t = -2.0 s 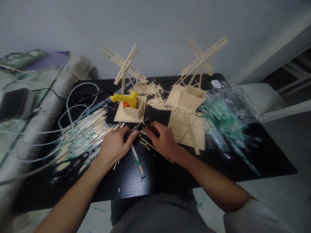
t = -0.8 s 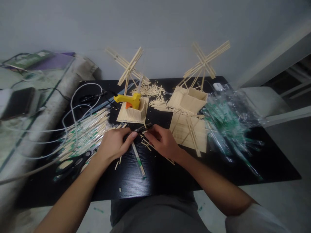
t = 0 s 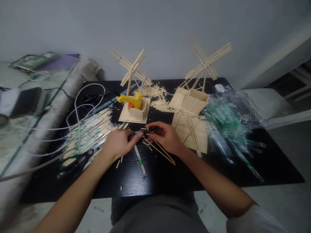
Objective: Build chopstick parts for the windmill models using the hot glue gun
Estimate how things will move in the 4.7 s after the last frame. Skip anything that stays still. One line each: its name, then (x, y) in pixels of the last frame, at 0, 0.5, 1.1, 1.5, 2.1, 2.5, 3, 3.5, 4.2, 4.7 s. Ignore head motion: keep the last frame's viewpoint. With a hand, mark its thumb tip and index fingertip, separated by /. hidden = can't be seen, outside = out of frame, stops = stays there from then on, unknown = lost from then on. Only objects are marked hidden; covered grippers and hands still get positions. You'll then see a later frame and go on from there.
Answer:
black cutting pliers: (138, 134) (138, 128) (140, 127) (141, 129) (142, 129) (142, 129) (142, 129) (135, 116) (140, 129) (138, 127)
left hand: (141, 134)/(130, 142) (137, 129)/(127, 139) (138, 131)/(131, 132) (140, 133)/(132, 131) (140, 133)/(133, 129) (141, 134)/(133, 130) (141, 134)/(130, 135) (130, 125)/(133, 126) (139, 134)/(134, 131) (139, 132)/(134, 131)
right hand: (147, 135)/(146, 127) (147, 133)/(151, 122) (149, 129)/(153, 124) (149, 130)/(154, 124) (150, 129)/(156, 127) (150, 129)/(160, 129) (149, 130)/(162, 129) (147, 133)/(152, 128) (150, 129)/(151, 127) (149, 131)/(152, 127)

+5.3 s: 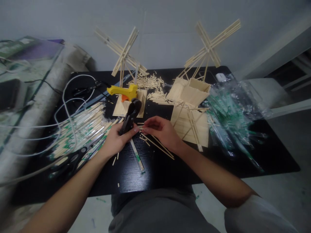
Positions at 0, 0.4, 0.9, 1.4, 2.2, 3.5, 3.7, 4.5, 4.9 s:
black cutting pliers: (130, 116) (126, 114) (131, 117) (132, 117) (132, 121) (138, 123) stops
left hand: (140, 129)/(135, 131) (137, 125)/(133, 131) (140, 130)/(137, 131) (140, 129)/(137, 130) (136, 128)/(135, 126) (132, 131)/(133, 121) (132, 131)/(132, 121) (133, 131)/(134, 122) (132, 131)/(133, 125)
right hand: (142, 130)/(146, 125) (142, 131)/(145, 125) (143, 130)/(147, 125) (143, 130)/(147, 125) (142, 130)/(141, 128) (146, 124)/(150, 123) (146, 124)/(151, 124) stops

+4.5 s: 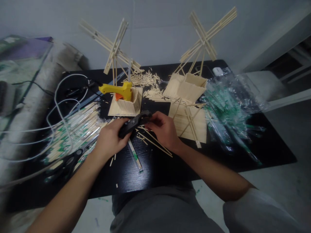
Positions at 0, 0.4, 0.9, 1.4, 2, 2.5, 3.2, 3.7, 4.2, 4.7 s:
black cutting pliers: (134, 123) (133, 123) (134, 123) (134, 123) (133, 122) (128, 118) (125, 119) (127, 123) (133, 121) (133, 122)
left hand: (129, 130)/(130, 121) (128, 131)/(129, 125) (128, 131)/(129, 124) (129, 131)/(129, 122) (128, 130)/(128, 127) (131, 126)/(128, 128) (135, 129)/(132, 128) (133, 129)/(131, 126) (127, 129)/(126, 118) (127, 130)/(127, 120)
right hand: (142, 122)/(148, 124) (142, 122)/(148, 123) (143, 121)/(148, 123) (143, 122)/(148, 123) (141, 121)/(147, 123) (141, 121)/(144, 120) (138, 129)/(142, 127) (138, 131)/(136, 128) (142, 123)/(143, 121) (142, 124)/(144, 123)

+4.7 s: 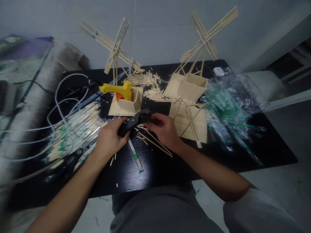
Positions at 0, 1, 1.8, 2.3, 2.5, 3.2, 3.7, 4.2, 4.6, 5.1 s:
black cutting pliers: (133, 122) (133, 122) (133, 122) (134, 122) (133, 122) (127, 116) (123, 113) (123, 113) (121, 112) (120, 115)
short chopstick piece: hidden hidden hidden hidden hidden (142, 121) (139, 125) (138, 132) (138, 137) (137, 144)
left hand: (127, 129)/(127, 120) (128, 130)/(128, 121) (127, 131)/(128, 122) (128, 130)/(128, 124) (128, 130)/(129, 122) (130, 125)/(126, 125) (130, 125)/(125, 124) (131, 125)/(125, 125) (133, 125)/(125, 124) (134, 126)/(126, 125)
right hand: (142, 123)/(144, 123) (144, 121)/(145, 122) (144, 121)/(145, 122) (144, 121)/(145, 121) (145, 121)/(144, 121) (142, 124)/(140, 119) (141, 128)/(138, 123) (134, 148)/(133, 140) (132, 153)/(134, 139) (138, 138)/(136, 136)

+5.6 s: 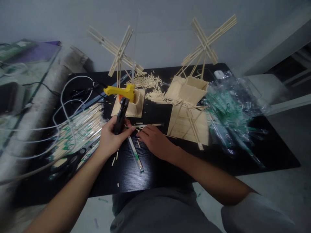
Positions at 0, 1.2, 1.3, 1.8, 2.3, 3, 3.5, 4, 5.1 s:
right hand: (139, 139)/(138, 137) (145, 127)/(140, 128) (146, 125)/(142, 126) (145, 123)/(146, 120) (145, 121)/(146, 118) (143, 124)/(143, 119) (141, 129)/(143, 120) stops

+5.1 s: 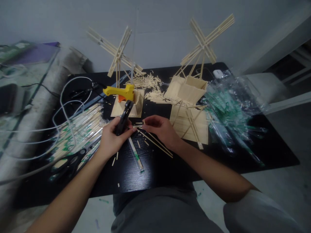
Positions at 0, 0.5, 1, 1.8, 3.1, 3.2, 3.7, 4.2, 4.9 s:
black cutting pliers: (124, 117) (124, 117) (123, 117) (124, 118) (131, 121) (129, 121) (126, 117) stops
short chopstick piece: (144, 122) (144, 122) (144, 122) (144, 121) (144, 120) (144, 120) (142, 130) (141, 140) (142, 139)
right hand: (141, 127)/(144, 123) (141, 127)/(144, 123) (142, 127)/(144, 123) (142, 127)/(144, 123) (143, 123)/(142, 119) (142, 124)/(141, 120) (136, 142)/(138, 141) (140, 135)/(137, 136) (139, 144)/(138, 137)

